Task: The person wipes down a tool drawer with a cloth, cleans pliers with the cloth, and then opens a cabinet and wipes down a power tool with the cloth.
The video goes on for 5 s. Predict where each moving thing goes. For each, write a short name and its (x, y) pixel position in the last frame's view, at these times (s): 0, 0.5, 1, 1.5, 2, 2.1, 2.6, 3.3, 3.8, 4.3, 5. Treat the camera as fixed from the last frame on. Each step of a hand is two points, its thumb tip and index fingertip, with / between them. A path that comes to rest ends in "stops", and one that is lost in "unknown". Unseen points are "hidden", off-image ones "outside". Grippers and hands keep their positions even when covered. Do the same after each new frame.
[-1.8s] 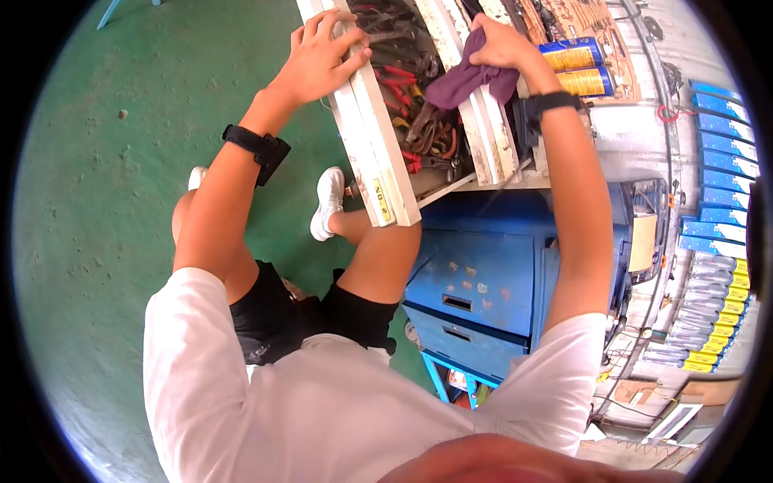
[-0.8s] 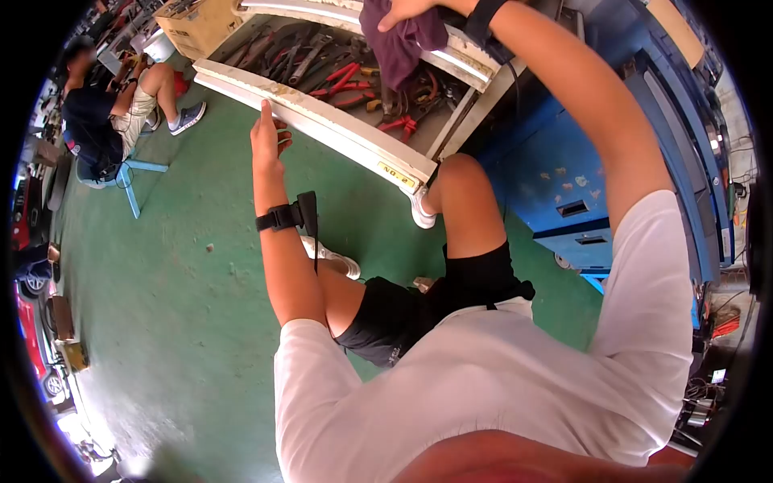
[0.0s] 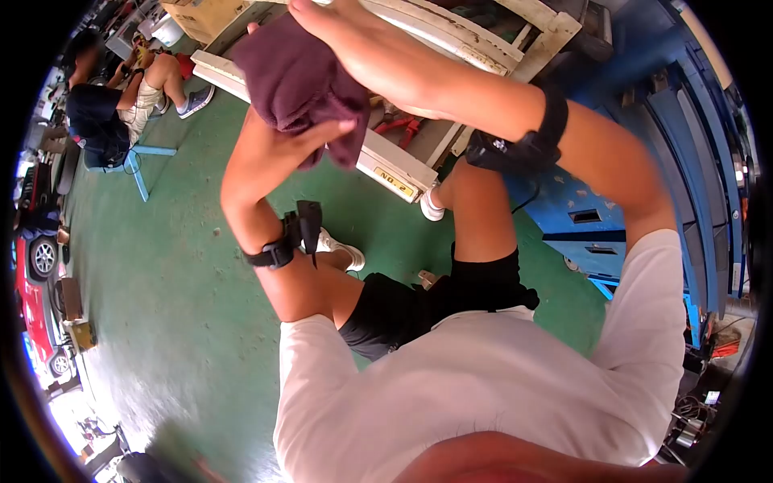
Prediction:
maroon cloth: (302, 85) (224, 101) (236, 109) (244, 105) (259, 135) (261, 149) (238, 178) (205, 204) (199, 220) (238, 212) (247, 215)
dark-handled snap ring pliers: hidden hidden hidden (266, 48) (385, 225) (350, 245) (242, 202) (239, 199) (261, 190) (275, 217) (280, 225)
left hand: (341, 121)/(303, 54) (213, 103)/(212, 93) (216, 107)/(233, 100) (218, 100)/(235, 93) (227, 129)/(247, 108) (225, 147)/(248, 124) (197, 192)/(227, 161) (203, 197)/(203, 183) (180, 221)/(181, 195) (227, 212)/(225, 193) (248, 216)/(243, 200)
right hand: outside/(328, 12) (296, 56)/(274, 53) (295, 55)/(270, 57) (265, 49)/(269, 35) (411, 247)/(357, 256) (375, 266)/(333, 277) (274, 228)/(244, 233) (274, 228)/(260, 207) (290, 208)/(292, 217) (290, 221)/(299, 229) (288, 235)/(293, 236)

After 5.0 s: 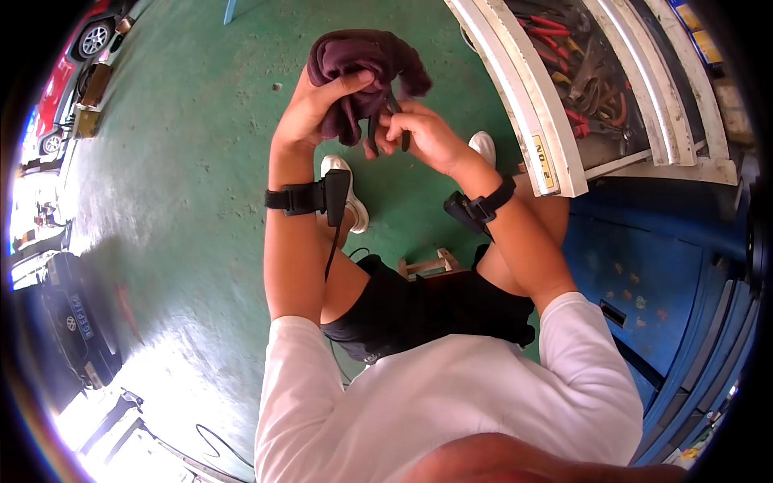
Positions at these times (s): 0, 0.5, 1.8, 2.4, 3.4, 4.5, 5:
maroon cloth: (362, 72) (332, 60) (388, 76) (318, 61) (364, 75) (410, 85) (411, 72)
dark-handled snap ring pliers: (386, 111) (373, 99) (410, 90) (389, 71) (328, 62) (379, 63) (381, 77)
left hand: (366, 72)/(368, 55) (331, 53)/(322, 33) (414, 89)/(401, 64) (314, 25)/(304, 24) (341, 54)/(358, 46) (362, 25)/(345, 34) (343, 37)/(358, 51)
right hand: (387, 128)/(390, 133) (381, 113)/(392, 120) (404, 98)/(403, 110) (401, 100)/(404, 117) (376, 122)/(402, 68) (396, 115)/(432, 61) (414, 115)/(427, 70)

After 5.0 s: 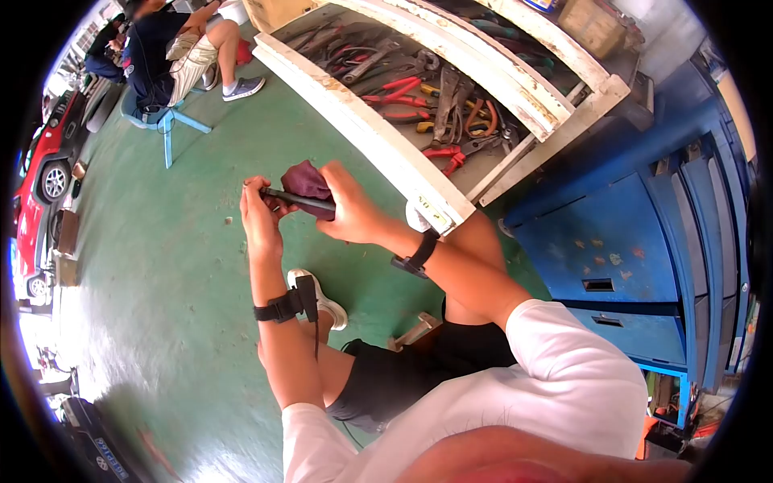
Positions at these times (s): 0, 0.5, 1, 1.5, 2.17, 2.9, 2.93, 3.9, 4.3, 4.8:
maroon cloth: (307, 185) (301, 206) (313, 230) (313, 240) (312, 246) (310, 214) (311, 216) (296, 261) (316, 238) (311, 203)
dark-handled snap ring pliers: (287, 198) (290, 214) (273, 223) (261, 210) (262, 204) (293, 178) (297, 179) (272, 231) (286, 209) (280, 209)
left hand: (250, 177)/(266, 183) (264, 187)/(275, 197) (255, 186)/(267, 208) (262, 179)/(271, 210) (260, 186)/(276, 201) (333, 220)/(298, 189) (336, 224)/(300, 189) (282, 245)/(284, 230) (299, 233)/(302, 223) (276, 232)/(285, 221)
right hand: (323, 217)/(316, 179) (320, 235)/(300, 209) (300, 234)/(303, 207) (314, 219)/(306, 209) (298, 206)/(287, 213) (299, 183)/(297, 179) (302, 182)/(302, 178) (287, 231)/(276, 216) (298, 202)/(294, 187) (315, 159)/(306, 149)

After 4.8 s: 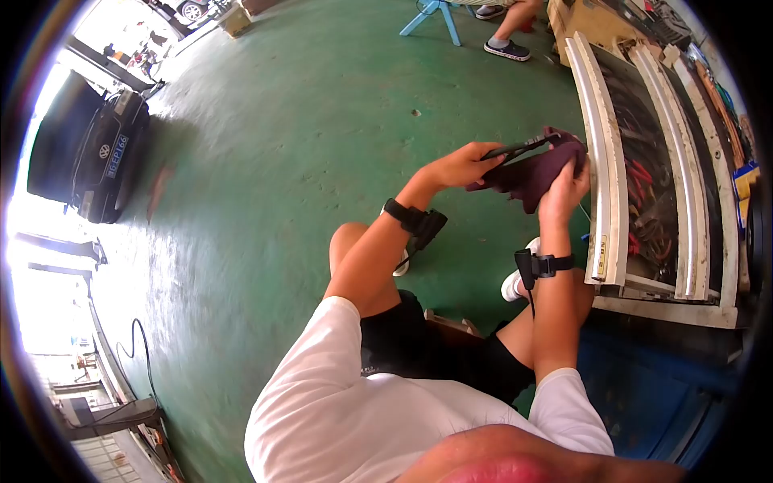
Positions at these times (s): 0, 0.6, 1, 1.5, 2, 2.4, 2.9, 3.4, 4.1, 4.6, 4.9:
maroon cloth: (537, 169) (508, 205) (507, 206) (514, 200) (503, 165) (507, 202) (519, 163) (511, 193) (506, 202) (507, 189) (509, 198)
dark-handled snap ring pliers: (519, 149) (491, 172) (495, 178) (503, 171) (490, 177) (491, 155) (504, 158) (475, 160) (481, 160) (474, 151) (474, 147)
left hand: (504, 157)/(510, 158) (484, 182)/(485, 182) (503, 193)/(477, 200) (507, 185)/(478, 188) (502, 193)/(488, 181) (491, 177)/(471, 162) (502, 181)/(488, 161) (470, 171)/(472, 155) (474, 149)/(495, 147) (463, 143)/(490, 140) (473, 139)/(480, 127)
right hand: (571, 151)/(570, 138) (520, 177)/(519, 159) (518, 176)/(523, 162) (525, 165)/(537, 158) (507, 167)/(511, 150) (519, 160)/(522, 156) (538, 146)/(517, 143) (504, 168)/(504, 163) (498, 182)/(507, 152) (505, 175)/(509, 152) (501, 171)/(507, 150)

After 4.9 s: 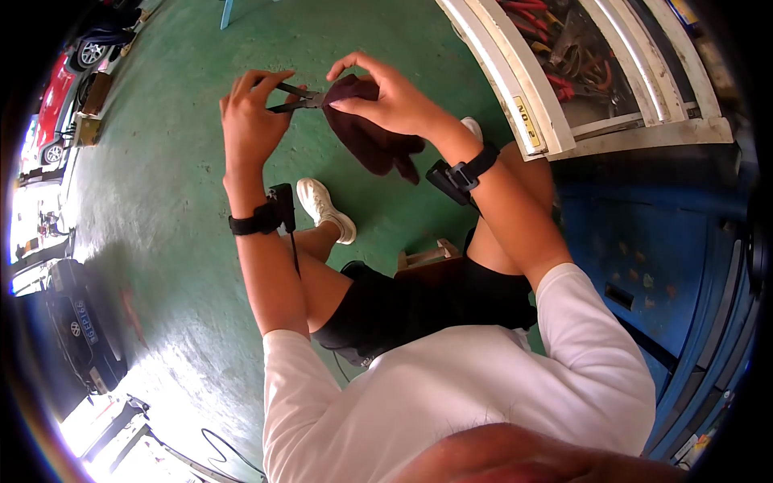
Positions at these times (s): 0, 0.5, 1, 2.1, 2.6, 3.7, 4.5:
maroon cloth: (368, 127) (356, 119) (353, 122) (369, 113) (364, 99) (354, 110) (359, 106)
dark-handled snap ring pliers: (302, 99) (303, 91) (294, 102) (331, 107) (319, 107) stops
left hand: (296, 92)/(293, 75) (286, 90)/(278, 78) (274, 99)/(264, 86) (349, 141)/(335, 141) (333, 133)/(313, 144) (314, 132)/(291, 123) (319, 126)/(289, 127)
right hand: (338, 106)/(331, 79) (337, 100)/(334, 72) (334, 107)/(328, 77) (343, 87)/(359, 43) (370, 75)/(369, 41) (353, 81)/(363, 61) (362, 73)/(369, 52)

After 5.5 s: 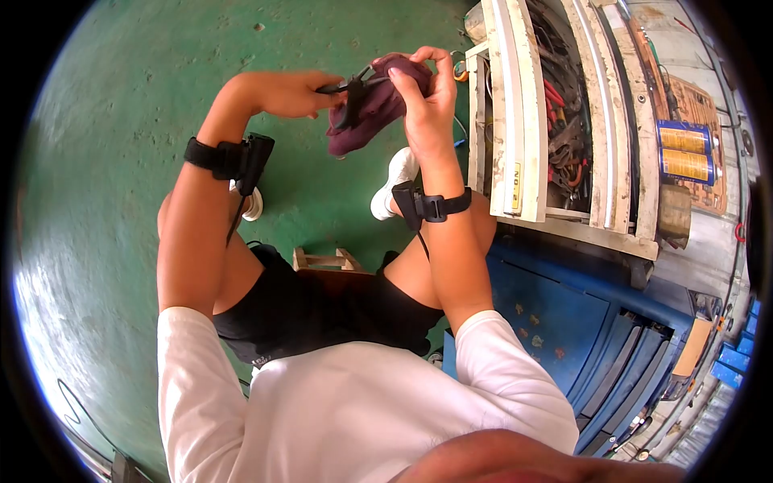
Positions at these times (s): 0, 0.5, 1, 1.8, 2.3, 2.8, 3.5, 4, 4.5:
maroon cloth: (374, 104) (378, 105) (360, 85) (380, 96) (392, 85) (419, 109) (422, 102) (415, 86) (401, 148)
dark-handled snap ring pliers: (350, 92) (342, 93) (348, 53) (371, 74) (379, 72) (384, 57) (393, 47) (370, 55) (346, 91)
left hand: (347, 102)/(343, 108) (343, 101)/(331, 112) (349, 60)/(352, 51) (369, 86)/(351, 89) (360, 100)/(383, 43) (348, 85)/(378, 40) (347, 58)/(367, 30) (331, 47)/(349, 26) (313, 82)/(348, 75)
right hand: (392, 71)/(413, 58) (375, 76)/(397, 58) (398, 72)/(402, 39) (399, 59)/(413, 51) (412, 54)/(420, 54) (425, 65)/(433, 62) (441, 65)/(441, 64) (409, 79)/(421, 81) (390, 103)/(393, 104)

